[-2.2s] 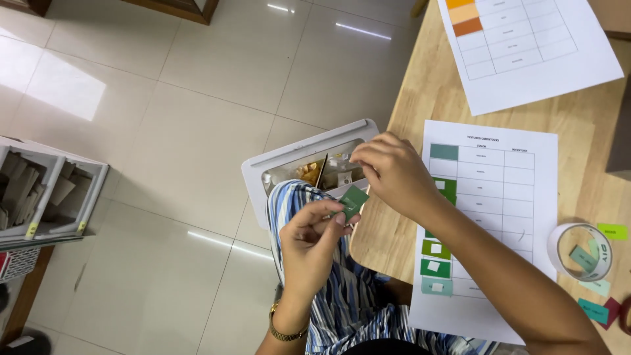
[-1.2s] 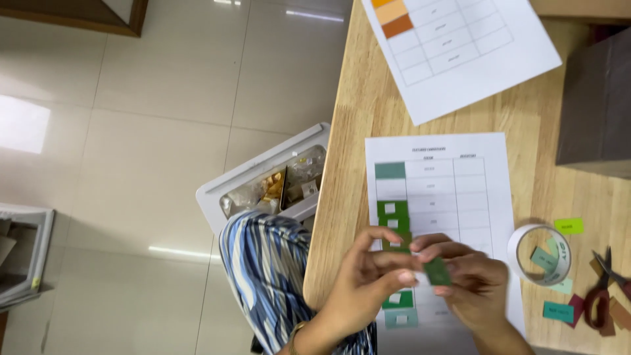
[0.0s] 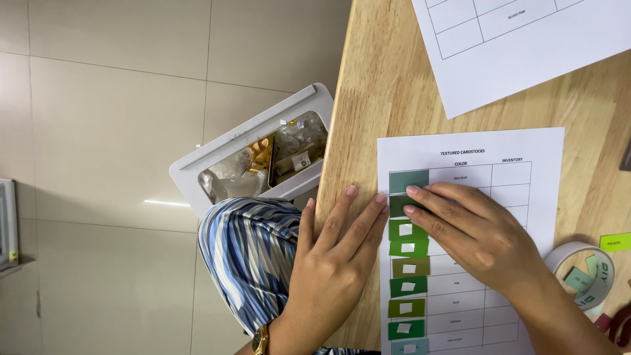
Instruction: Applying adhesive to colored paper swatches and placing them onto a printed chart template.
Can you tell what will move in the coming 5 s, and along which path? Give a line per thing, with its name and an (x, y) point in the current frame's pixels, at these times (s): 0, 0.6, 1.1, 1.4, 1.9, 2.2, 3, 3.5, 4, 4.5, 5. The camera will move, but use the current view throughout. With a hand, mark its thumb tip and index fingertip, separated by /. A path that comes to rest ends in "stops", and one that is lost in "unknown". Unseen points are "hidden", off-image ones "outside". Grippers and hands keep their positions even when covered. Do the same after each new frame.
leaf green paper swatch: (406, 229) (406, 229) (406, 229) (406, 229) (403, 223) (362, 228) (352, 292) outside outside outside outside
white tape backing piece: (405, 229) (405, 229) (405, 229) (405, 229) (401, 224) (359, 229) (347, 296) (413, 330) outside hidden hidden
left hand: (372, 238)/(387, 208) (371, 235)/(386, 205) (379, 242)/(394, 203) (381, 242)/(393, 204) (372, 250)/(396, 233) (345, 258)/(356, 242) (337, 316)/(341, 321) outside outside outside outside
right hand: (422, 213)/(409, 207) (418, 212)/(409, 203) (416, 208)/(410, 203) (432, 209)/(416, 202) (435, 262)/(415, 252) (431, 266)/(411, 254) outside/(440, 321) outside outside outside outside

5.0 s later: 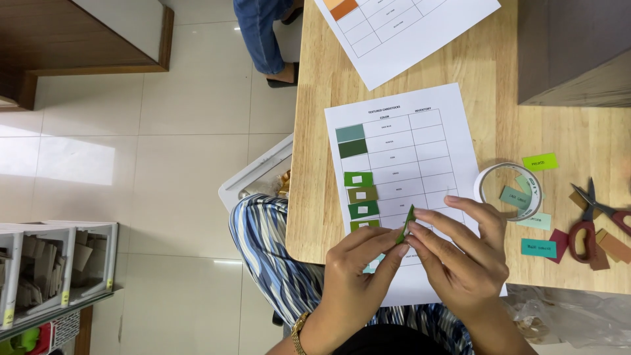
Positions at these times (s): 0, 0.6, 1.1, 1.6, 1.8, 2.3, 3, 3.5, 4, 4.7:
leaf green paper swatch: (406, 224) (403, 224) (398, 222) (392, 229) (336, 220) (222, 241) (264, 226) (357, 183) (355, 161) (353, 162)
white tape backing piece: hidden hidden hidden (445, 215) (384, 215) hidden hidden hidden hidden hidden
left hand: (404, 247)/(405, 231) (402, 245)/(405, 231) (393, 241)/(396, 237) (378, 235)/(389, 244) (322, 230)/(331, 234) (212, 253)/(217, 254) (267, 224)/(271, 235) (319, 207)/(323, 190) (328, 181)/(337, 171) (326, 178)/(334, 164)
right hand: (413, 231)/(411, 227) (412, 231)/(409, 229) (404, 229)/(402, 230) (446, 217)/(450, 220) (387, 214)/(388, 215) (257, 181)/(262, 181) (253, 234)/(238, 215) (355, 192)/(353, 184) (363, 168)/(355, 160) (362, 170)/(354, 161)

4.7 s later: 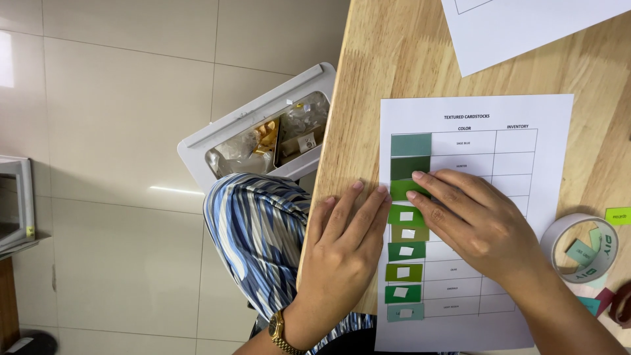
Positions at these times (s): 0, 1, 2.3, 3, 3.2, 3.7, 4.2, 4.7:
leaf green paper swatch: (406, 189) (409, 189) (416, 208) stops
bright green paper swatch: (406, 216) (406, 216) (391, 222) (330, 212) (386, 269) (474, 338) (479, 339) (488, 341)
left hand: (374, 220)/(389, 199) (382, 223)/(396, 196) (369, 243)/(381, 219) (321, 230)/(317, 224) (375, 291)/(376, 290) outside outside outside
right hand: (420, 206)/(412, 193) (423, 204)/(414, 193) (446, 252)/(425, 243) (425, 298)/(423, 268) (438, 334)/(440, 320) outside/(483, 353) outside/(561, 341) outside

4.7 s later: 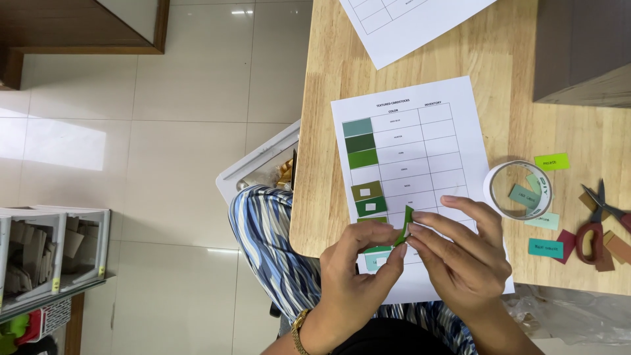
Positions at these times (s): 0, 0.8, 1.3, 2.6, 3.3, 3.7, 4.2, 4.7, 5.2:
bright green paper swatch: (405, 226) (391, 226) (389, 225) (384, 228) (384, 229) (378, 229) (378, 232) stops
left hand: (402, 248)/(389, 233) (393, 247)/(375, 226) (387, 245)/(372, 224) (383, 243)/(370, 221) (384, 248)/(370, 211) (380, 246)/(368, 211) (378, 247)/(364, 211) (379, 246)/(368, 212) (369, 248)/(354, 210)
right hand: (412, 233)/(413, 228) (401, 232)/(402, 230) (400, 233)/(398, 228) (400, 230)/(396, 226) (394, 230)/(392, 229) (393, 226)/(390, 233) (393, 232)/(391, 234) (392, 231)/(391, 236) (390, 228)/(390, 237)

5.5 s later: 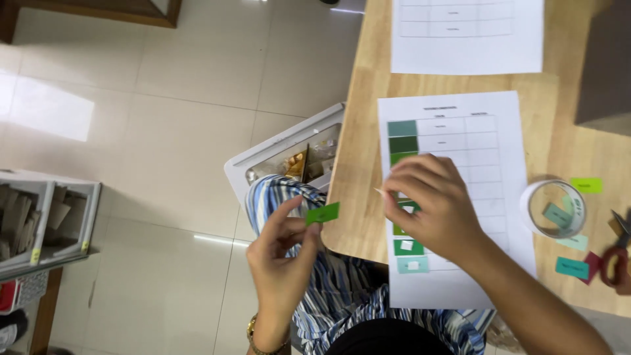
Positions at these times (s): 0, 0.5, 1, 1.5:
bright green paper swatch: (321, 214) (275, 218) (372, 209) (445, 253)
left hand: (317, 229)/(301, 200) (270, 229)/(262, 217) (353, 225)/(353, 212) (425, 248)/(424, 240)
right hand: (383, 189)/(384, 193) (298, 166)/(288, 167) (364, 217)/(365, 203) (440, 265)/(463, 237)

